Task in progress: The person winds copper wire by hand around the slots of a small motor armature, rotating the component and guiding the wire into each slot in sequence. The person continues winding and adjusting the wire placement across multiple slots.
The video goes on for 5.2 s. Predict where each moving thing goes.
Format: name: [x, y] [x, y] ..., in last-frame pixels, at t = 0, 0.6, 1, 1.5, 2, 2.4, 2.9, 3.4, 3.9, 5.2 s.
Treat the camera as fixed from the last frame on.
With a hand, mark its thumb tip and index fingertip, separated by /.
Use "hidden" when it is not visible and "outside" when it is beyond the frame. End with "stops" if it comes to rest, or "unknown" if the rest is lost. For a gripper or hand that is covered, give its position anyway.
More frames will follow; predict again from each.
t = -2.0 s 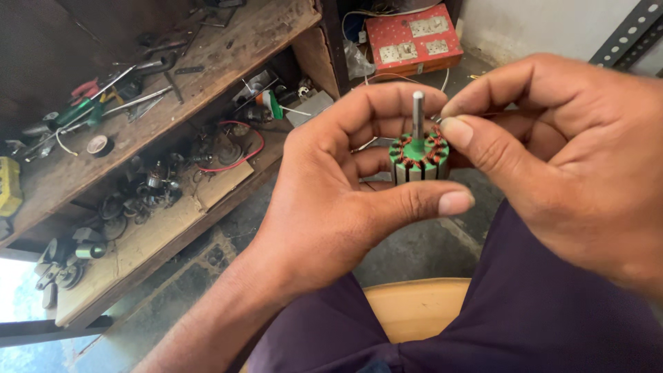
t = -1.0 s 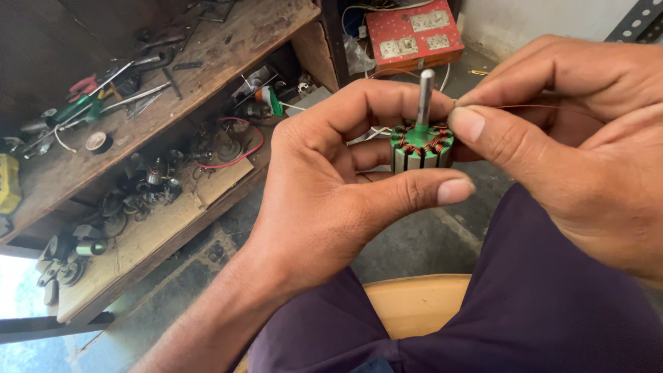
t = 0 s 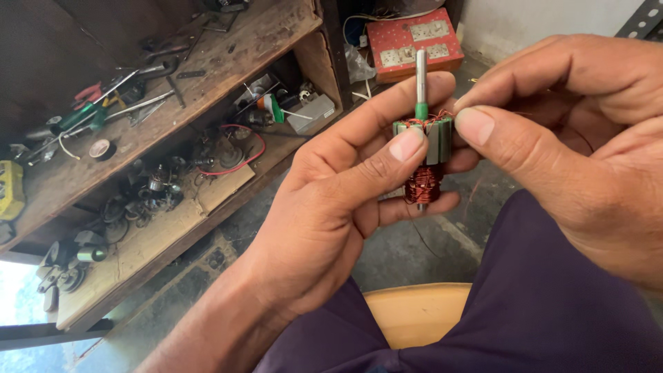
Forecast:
small green motor armature: [424, 143] [430, 144] [426, 141] [429, 140] [429, 150] [405, 135] [404, 138] [409, 134] [404, 131] [412, 141]
thin copper wire: [448, 112] [507, 127] [445, 122] [503, 114] [496, 132] [440, 125] [434, 129] [443, 125] [441, 124] [453, 143]
left hand: [409, 133]/[441, 83] [452, 164]/[452, 81] [441, 163]/[435, 80] [446, 168]/[441, 75] [453, 178]/[456, 85] [427, 163]/[418, 83] [435, 161]/[429, 87] [438, 168]/[430, 95] [432, 164]/[423, 91] [439, 174]/[430, 102]
right hand: [476, 117]/[472, 107] [476, 130]/[475, 123] [470, 112]/[461, 104] [480, 121]/[480, 101] [467, 139]/[466, 121] [464, 125]/[442, 111] [477, 139]/[443, 123] [474, 125]/[453, 109] [470, 118]/[451, 107] [479, 149]/[446, 119]

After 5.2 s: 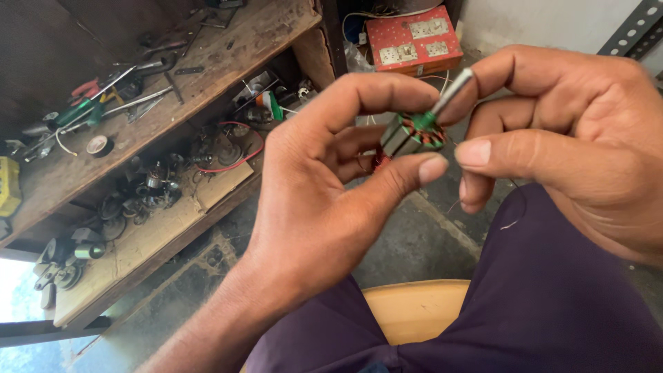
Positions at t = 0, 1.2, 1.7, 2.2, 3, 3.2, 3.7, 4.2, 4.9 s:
small green motor armature: [411, 136] [398, 124] [401, 132] [400, 135] [413, 160] [409, 161] [398, 156] [417, 164] [379, 158]
thin copper wire: [452, 139] [446, 126] [446, 135] [437, 118] [445, 119] [433, 128] [429, 122] [448, 134] [404, 142]
left hand: [438, 169]/[429, 96] [430, 155]/[421, 84] [428, 161]/[422, 102] [443, 161]/[422, 85] [461, 201]/[433, 115] [467, 199]/[434, 102] [452, 193]/[424, 122] [463, 204]/[444, 136] [418, 185]/[406, 139]
right hand: [478, 145]/[445, 115] [477, 121]/[505, 14] [472, 140]/[470, 118] [477, 120]/[473, 65] [466, 129]/[455, 123] [453, 128]/[449, 116] [450, 129]/[448, 109] [464, 124]/[461, 102] [555, 76]/[569, 48]

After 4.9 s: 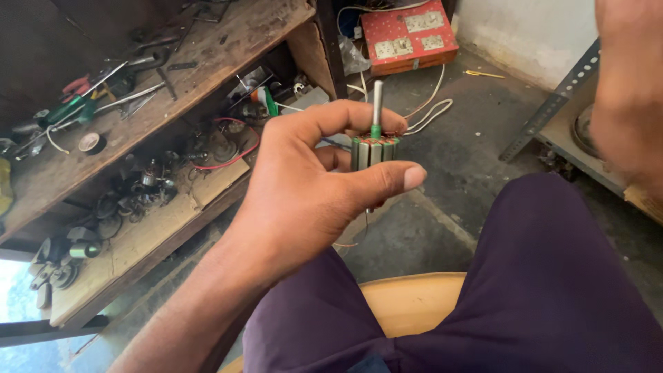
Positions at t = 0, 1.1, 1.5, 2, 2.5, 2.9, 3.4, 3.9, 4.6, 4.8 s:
small green motor armature: [374, 151] [361, 145] [388, 160] [388, 152] [378, 149] [388, 149] [400, 160] [405, 142] [428, 164] [416, 141]
thin copper wire: [399, 135] [412, 137] [418, 138] [474, 77] [477, 93] [421, 120] [423, 136] [424, 121] [435, 118] [437, 112]
left hand: [413, 178]/[401, 132] [399, 168]/[385, 126] [427, 189]/[409, 140] [427, 185]/[409, 134] [419, 180]/[393, 117] [438, 180]/[409, 115] [454, 188]/[418, 120] [427, 153]/[424, 108] [453, 198]/[440, 103] [442, 164]/[429, 87]
right hand: [550, 67]/[563, 38] [560, 38]/[568, 26] [430, 148]/[419, 114] [509, 90]/[511, 86] [487, 125]/[498, 64] [442, 130]/[444, 105] [441, 133]/[444, 117] [452, 124]/[436, 123] [453, 119]/[442, 123] [457, 100]/[444, 101]

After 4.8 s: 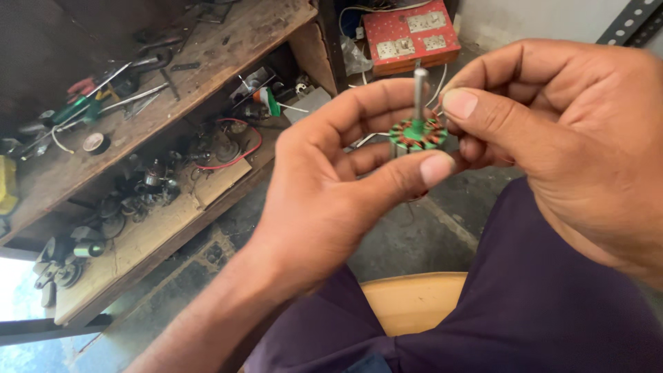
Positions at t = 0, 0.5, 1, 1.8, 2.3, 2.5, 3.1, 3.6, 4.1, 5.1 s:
small green motor armature: [417, 140] [419, 140] [422, 156] [423, 144] [415, 127] [418, 128] [417, 126] [424, 131] [426, 133] [422, 139]
thin copper wire: [438, 112] [446, 112] [448, 130] [446, 117] [440, 99] [442, 100] [445, 90] [454, 99] [454, 101] [447, 121]
left hand: [443, 163]/[430, 87] [438, 175]/[430, 104] [444, 190]/[443, 108] [444, 181]/[446, 97] [434, 156]/[423, 84] [440, 155]/[434, 88] [435, 153]/[438, 77] [441, 166]/[444, 85] [447, 167]/[446, 88] [450, 165]/[446, 96]
right hand: [458, 100]/[445, 100] [469, 115]/[463, 113] [463, 129]/[451, 130] [470, 112]/[453, 116] [468, 99]/[448, 91] [467, 92]/[447, 65] [471, 92]/[466, 76] [481, 85]/[479, 70] [486, 89]/[494, 69] [468, 103]/[478, 88]

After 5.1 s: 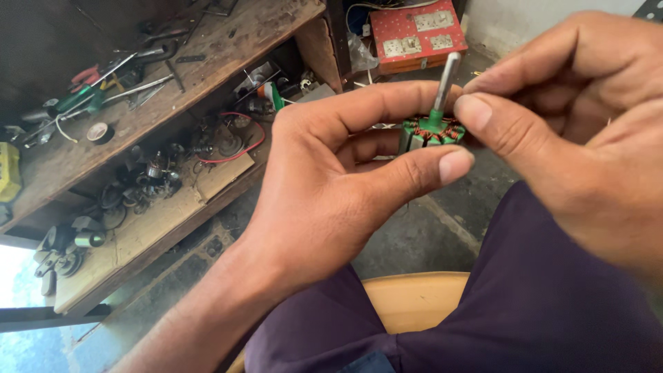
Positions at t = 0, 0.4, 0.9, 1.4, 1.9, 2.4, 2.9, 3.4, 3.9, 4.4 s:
small green motor armature: [431, 136] [428, 135] [424, 145] [428, 149] [432, 165] [424, 147] [349, 71] [412, 117] [419, 133] [393, 78]
thin copper wire: [457, 118] [463, 112] [463, 145] [471, 155] [468, 177] [458, 154] [414, 85] [454, 114] [455, 138] [405, 177]
left hand: [460, 163]/[457, 93] [453, 168]/[414, 37] [453, 186]/[422, 40] [461, 187]/[425, 51] [458, 206]/[435, 69] [442, 173]/[420, 72] [367, 49]/[356, 12] [422, 133]/[395, 39] [444, 157]/[422, 54] [432, 107]/[414, 40]
right hand: [479, 100]/[489, 86] [489, 100]/[479, 86] [485, 144]/[476, 76] [500, 152]/[488, 63] [490, 178]/[469, 63] [482, 152]/[480, 64] [535, 33]/[527, 42] [479, 117]/[489, 113] [476, 136]/[504, 52] [523, 68]/[528, 47]

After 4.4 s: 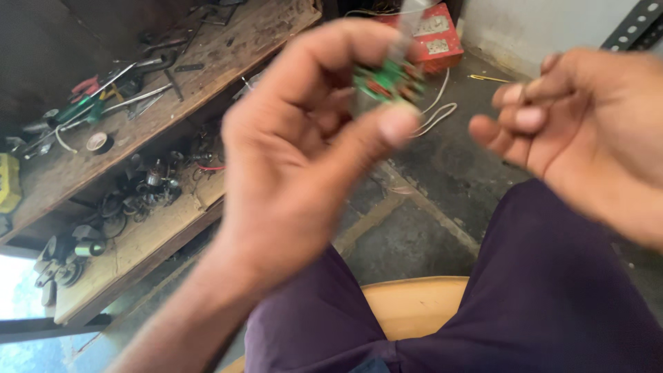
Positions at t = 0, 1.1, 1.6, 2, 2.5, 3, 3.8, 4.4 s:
small green motor armature: [385, 88] [414, 118] [431, 139] [422, 139] [419, 141] [427, 149] [434, 140] [426, 148]
thin copper wire: [399, 184] [455, 85] [471, 98] [456, 100] [452, 97] [465, 103] [477, 92] [471, 103]
left hand: [424, 116]/[405, 51] [432, 169]/[411, 104] [455, 181]/[440, 126] [449, 184]/[428, 120] [450, 182]/[429, 125] [450, 191]/[445, 148] [466, 187]/[441, 117] [457, 190]/[446, 142]
right hand: [515, 74]/[520, 54] [495, 80]/[463, 100] [493, 90]/[498, 77] [485, 108]/[501, 81] [485, 110]/[481, 93] [500, 93]/[491, 94] [503, 106]/[506, 80] [501, 125]/[500, 92]

